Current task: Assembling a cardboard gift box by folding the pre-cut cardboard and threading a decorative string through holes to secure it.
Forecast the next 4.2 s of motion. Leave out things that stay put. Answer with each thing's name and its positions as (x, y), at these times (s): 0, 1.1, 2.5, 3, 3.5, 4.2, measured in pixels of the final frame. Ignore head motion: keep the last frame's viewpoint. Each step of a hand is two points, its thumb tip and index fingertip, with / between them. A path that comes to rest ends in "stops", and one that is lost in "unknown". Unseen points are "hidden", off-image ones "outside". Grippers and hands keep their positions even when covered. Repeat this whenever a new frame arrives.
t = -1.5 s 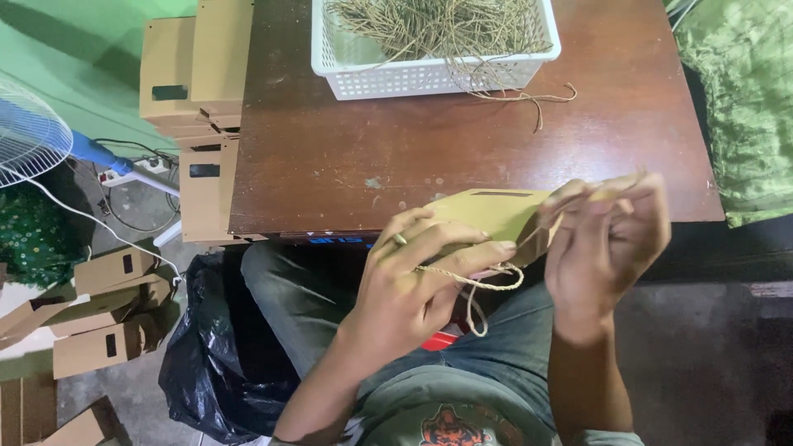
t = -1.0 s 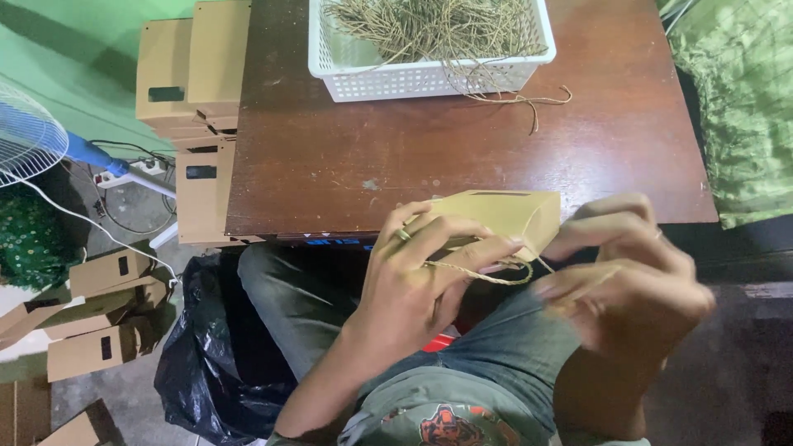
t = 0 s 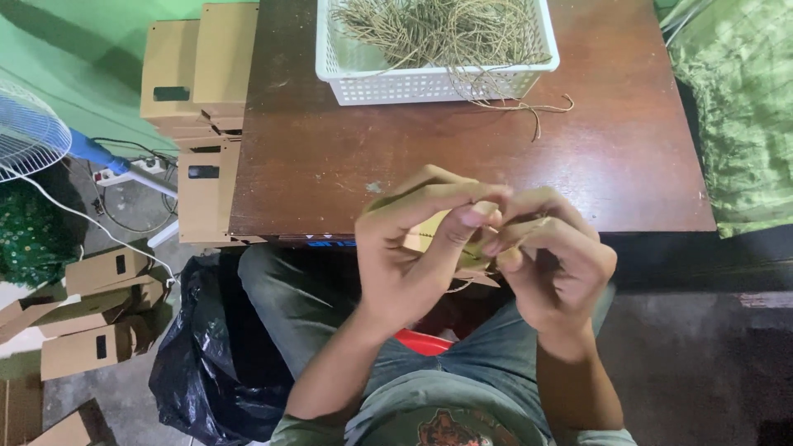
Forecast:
brown cardboard gift box: (452, 242) (470, 234) (475, 229) (485, 221) (496, 216) (559, 121)
twine string: (489, 235) (507, 224) (517, 211) (529, 205) (525, 228) (561, 204)
left hand: (483, 207)/(499, 196) (498, 219)/(502, 212) (508, 217)/(510, 218) (514, 214)/(518, 216) (509, 203)/(504, 192) (527, 240)/(518, 153)
right hand: (500, 256)/(496, 256) (495, 222)/(505, 221) (532, 203)/(523, 199) (554, 198)/(519, 188) (601, 167)/(591, 175) (640, 144)/(626, 140)

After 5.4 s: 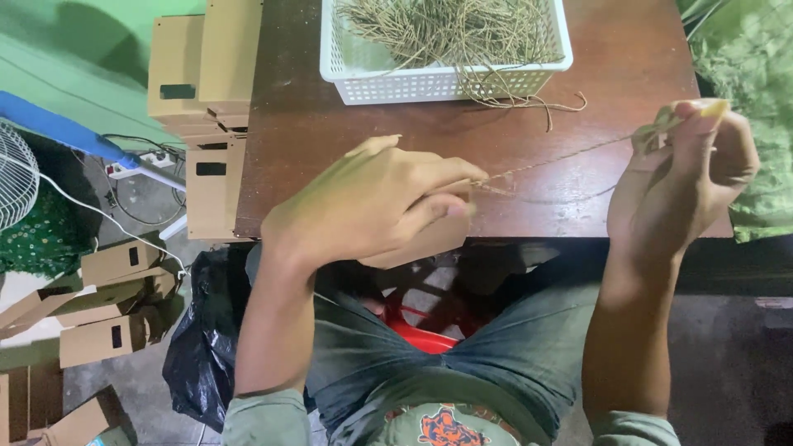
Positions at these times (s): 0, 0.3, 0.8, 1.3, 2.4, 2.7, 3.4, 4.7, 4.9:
brown cardboard gift box: (419, 233) (428, 207) (435, 210) (430, 230) (446, 201) (468, 208) (476, 210) (472, 205) (472, 203)
twine string: (539, 167) (542, 171) (545, 179) (544, 214) (536, 208) (530, 204) (488, 182) (589, 182) (587, 182)
left hand: (465, 205)/(485, 176) (438, 200)/(432, 171) (418, 199)/(403, 156) (409, 180)/(406, 141) (404, 221)/(400, 217) (444, 246)/(437, 213) (408, 197)/(422, 174) (423, 218)/(420, 184) (421, 218)/(424, 188)
right hand: (708, 110)/(676, 127) (721, 128)/(684, 156) (728, 141)/(707, 147) (772, 217)/(762, 243) (769, 217)/(756, 209) (746, 179)/(723, 177) (606, 151)/(577, 153) (779, 153)/(785, 131) (744, 142)/(722, 157)

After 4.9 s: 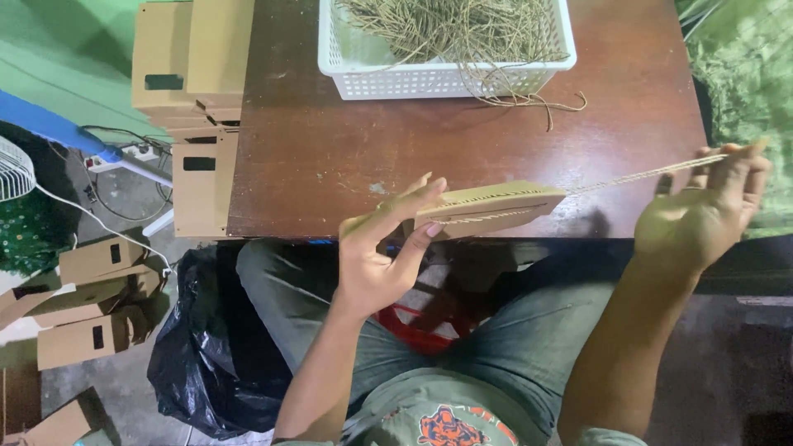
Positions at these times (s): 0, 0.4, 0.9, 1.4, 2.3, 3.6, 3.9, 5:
twine string: (595, 186) (593, 188) (578, 186) (585, 192) (584, 192) (592, 175) (592, 181) (593, 187)
left hand: (434, 224)/(438, 193) (433, 208)/(434, 180) (432, 200)/(436, 182) (436, 202)/(441, 185) (440, 194)/(446, 183) (448, 182)/(456, 192) (447, 179)/(438, 183) (453, 171)/(447, 175)
right hand: (757, 149)/(733, 164) (780, 193)/(785, 195) (677, 190)/(669, 199) (713, 194)/(705, 213) (719, 197)/(719, 206) (770, 185)/(753, 208) (772, 188)/(749, 209) (761, 207)/(740, 234)

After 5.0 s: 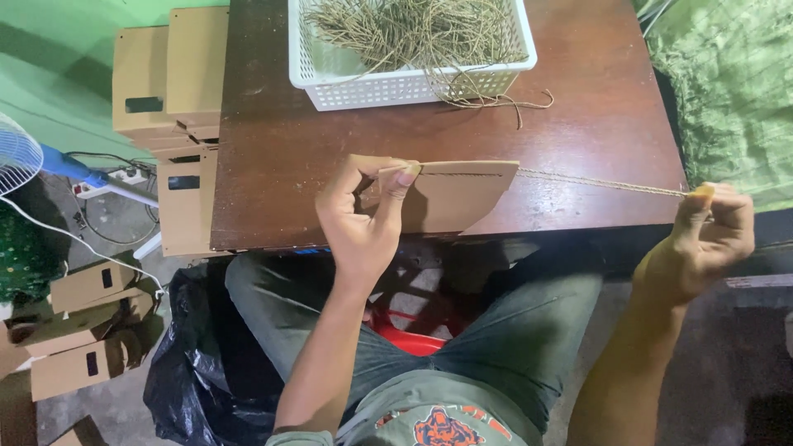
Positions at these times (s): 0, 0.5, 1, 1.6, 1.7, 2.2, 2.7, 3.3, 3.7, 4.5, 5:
brown cardboard gift box: (446, 196) (443, 198) (432, 164) (468, 164) (453, 151) (444, 147) (442, 151) (456, 187) (450, 180) (415, 191) (456, 186)
twine string: (558, 177) (556, 172) (511, 189) (432, 180) (439, 164) (456, 176) (436, 179) (491, 213) (483, 196) (484, 168) (504, 169)
left hand: (409, 167)/(406, 172) (409, 176)/(404, 171) (402, 160)/(385, 166) (411, 202)/(420, 190) (399, 206)/(425, 189) (432, 206)/(435, 180) (480, 245)/(462, 207) (453, 232)/(444, 216) (433, 213)/(427, 212) (371, 162)/(367, 161) (415, 174)/(412, 175)
right hand: (709, 185)/(695, 212) (725, 173)/(707, 197) (578, 296)/(571, 289) (425, 289)/(422, 284) (434, 281)/(433, 274) (506, 229)/(492, 235) (514, 232)/(516, 224) (613, 180)/(594, 184) (590, 149)/(570, 143) (506, 198)/(508, 201) (500, 193)/(498, 203)

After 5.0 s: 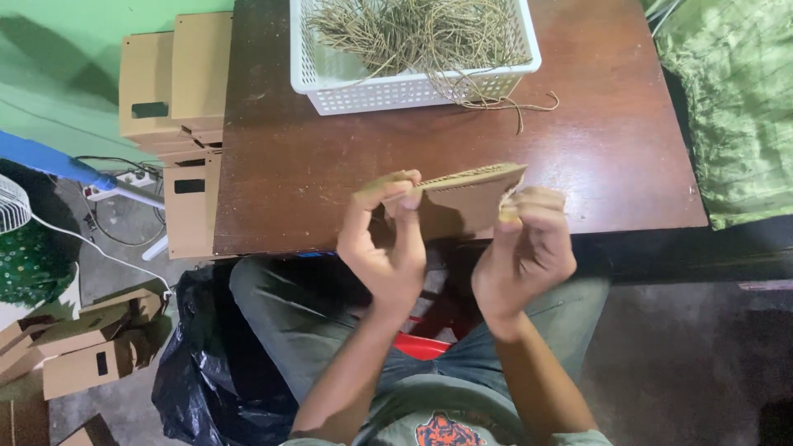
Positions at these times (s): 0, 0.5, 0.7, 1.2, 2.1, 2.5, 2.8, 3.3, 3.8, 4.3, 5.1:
brown cardboard gift box: (458, 201) (470, 177) (469, 187) (478, 190) (456, 189) (455, 176) (445, 170) (463, 174) (467, 183) (467, 183) (486, 193)
twine string: (508, 183) (508, 153) (508, 166) (514, 173) (508, 184) (503, 159) (498, 148) (513, 158) (499, 170) (496, 172) (506, 188)
left hand: (417, 189)/(414, 190) (441, 206)/(442, 195) (429, 203)/(435, 197) (425, 208)/(440, 205) (409, 202)/(421, 203) (415, 181)/(418, 173) (403, 179)/(407, 171) (425, 174)/(426, 169) (469, 222)/(454, 203) (463, 218)/(450, 194) (474, 213)/(467, 194)
right hand: (504, 210)/(502, 217) (587, 182)/(568, 183) (624, 165)/(600, 165) (629, 181)/(635, 173) (619, 165)/(605, 176) (501, 216)/(511, 219) (530, 198)/(533, 201) (528, 210)/(526, 214) (493, 187)/(497, 190) (483, 187)/(491, 190) (498, 200)/(502, 205)

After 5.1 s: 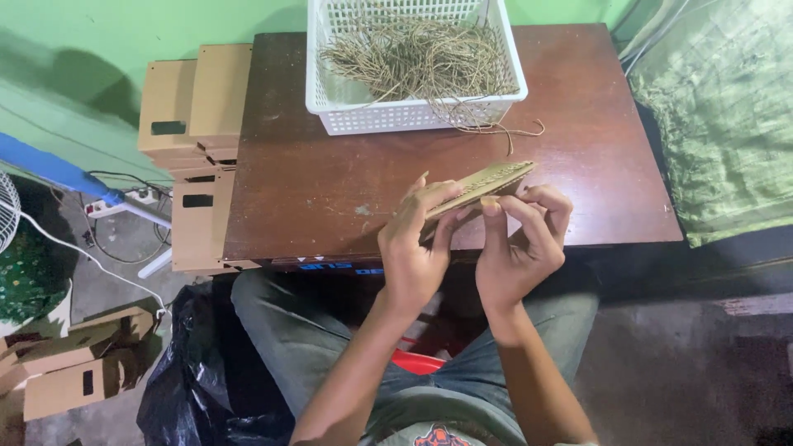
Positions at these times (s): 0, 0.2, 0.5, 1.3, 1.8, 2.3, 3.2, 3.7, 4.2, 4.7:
brown cardboard gift box: (477, 192) (474, 191) (474, 199) (382, 191) (381, 181) (373, 184) stops
twine string: (493, 186) (490, 186) (473, 194) (444, 224) (438, 224) (450, 262) (435, 271) (407, 244) (402, 252) (417, 257)
left hand: (467, 207)/(460, 189) (462, 205)/(457, 193) (466, 215)/(455, 200) (373, 228)/(389, 234) (430, 295)/(398, 220) (451, 264)/(453, 265) (423, 265)/(431, 278) (392, 242)/(403, 262) (401, 243)/(406, 262) (415, 254)/(421, 264)
right hand: (487, 196)/(491, 201) (484, 198)/(488, 201) (465, 207)/(475, 208) (494, 213)/(498, 216) (471, 229)/(473, 232) (456, 250)/(462, 260) (444, 256)/(445, 268) (438, 238)/(433, 249) (401, 254)/(406, 261) (422, 249)/(422, 256)

